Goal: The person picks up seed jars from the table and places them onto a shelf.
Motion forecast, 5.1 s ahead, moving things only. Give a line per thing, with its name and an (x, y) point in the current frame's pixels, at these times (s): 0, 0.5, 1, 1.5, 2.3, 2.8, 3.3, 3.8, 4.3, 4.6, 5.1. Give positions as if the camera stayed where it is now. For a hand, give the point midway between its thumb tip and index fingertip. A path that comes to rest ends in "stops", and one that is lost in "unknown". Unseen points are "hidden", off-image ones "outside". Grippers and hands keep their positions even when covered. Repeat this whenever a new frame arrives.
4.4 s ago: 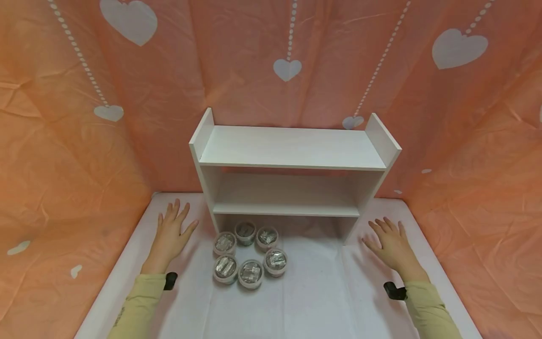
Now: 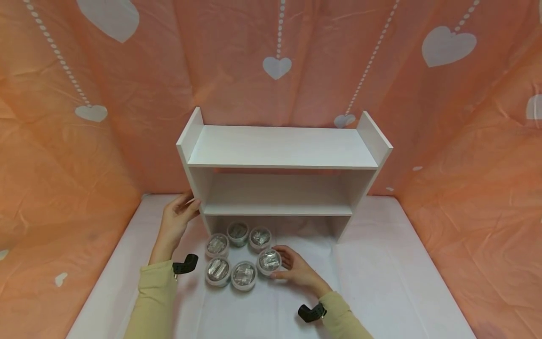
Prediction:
clear plastic seed jar with red label: (269, 262) (269, 261) (272, 261) (277, 252) (272, 228) (265, 201) (255, 172) (250, 156) (244, 146) (241, 142) (235, 138)
right hand: (268, 263) (267, 263) (270, 261) (275, 251) (270, 226) (263, 198) (253, 169) (248, 151) (241, 141) (237, 136) (232, 132)

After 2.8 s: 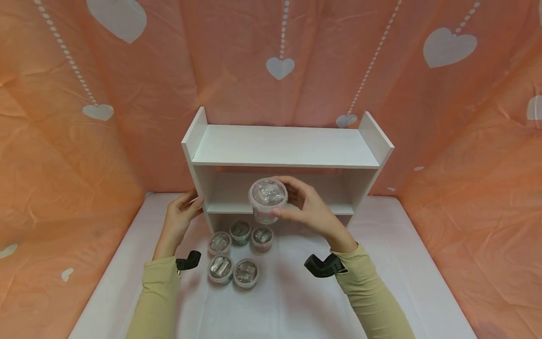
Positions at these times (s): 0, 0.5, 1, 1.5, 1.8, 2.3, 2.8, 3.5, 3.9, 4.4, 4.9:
clear plastic seed jar with red label: (268, 199) (258, 169) (253, 154) (247, 145) (244, 140) (239, 137) (235, 136) stops
right hand: (266, 196) (257, 167) (252, 149) (245, 139) (241, 135) (236, 131) (232, 130) (231, 125) (250, 120) (272, 124) (282, 146)

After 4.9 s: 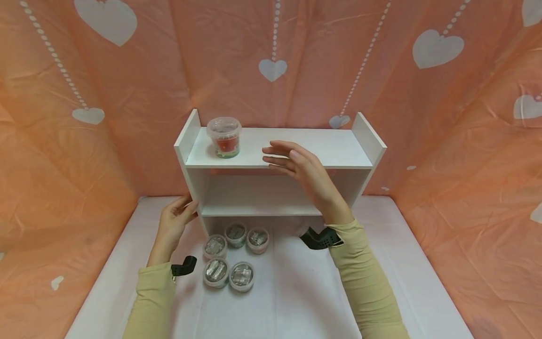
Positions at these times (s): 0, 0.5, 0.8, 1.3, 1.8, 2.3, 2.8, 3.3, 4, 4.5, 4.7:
right hand: (275, 148) (279, 182) (276, 201) (279, 223) (279, 227) (276, 225) (270, 224) (260, 232) (256, 239) stops

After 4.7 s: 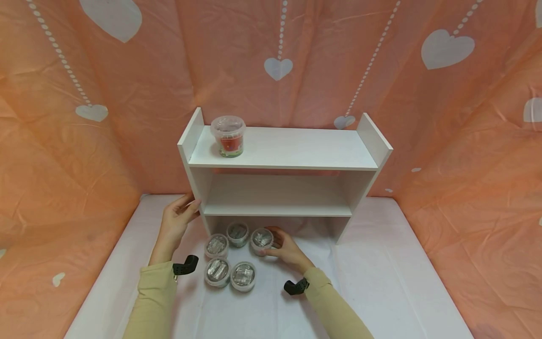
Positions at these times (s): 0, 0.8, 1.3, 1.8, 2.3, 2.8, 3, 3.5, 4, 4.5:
clear plastic seed jar with red label: (262, 241) (266, 241) (271, 241) (276, 240) (285, 226) (290, 213) (289, 211) (290, 199) (291, 186) (292, 172)
right hand: (259, 241) (265, 241) (270, 240) (273, 238) (283, 223) (288, 209) (287, 206) (288, 193) (289, 180) (290, 163)

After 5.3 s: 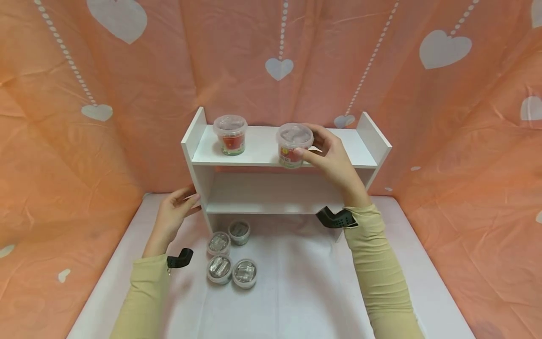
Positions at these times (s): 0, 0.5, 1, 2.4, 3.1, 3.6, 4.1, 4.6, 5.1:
clear plastic seed jar with red label: (294, 145) (294, 137) (291, 135) (285, 135) stops
right hand: (293, 138) (294, 127) (290, 127) (292, 125) (315, 123) (323, 132) (316, 150) (304, 175) (284, 198)

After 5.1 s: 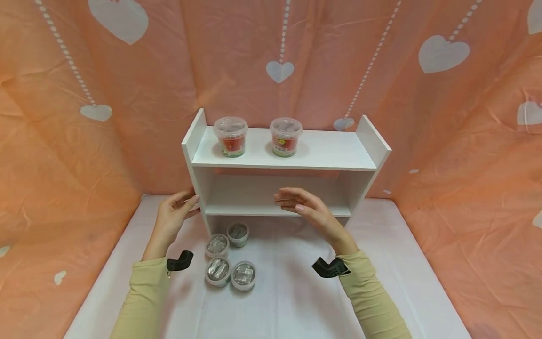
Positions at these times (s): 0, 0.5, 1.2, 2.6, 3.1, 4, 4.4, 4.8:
right hand: (284, 200) (275, 214) (264, 229) (250, 259) (245, 268) (242, 273) (244, 272) (248, 267)

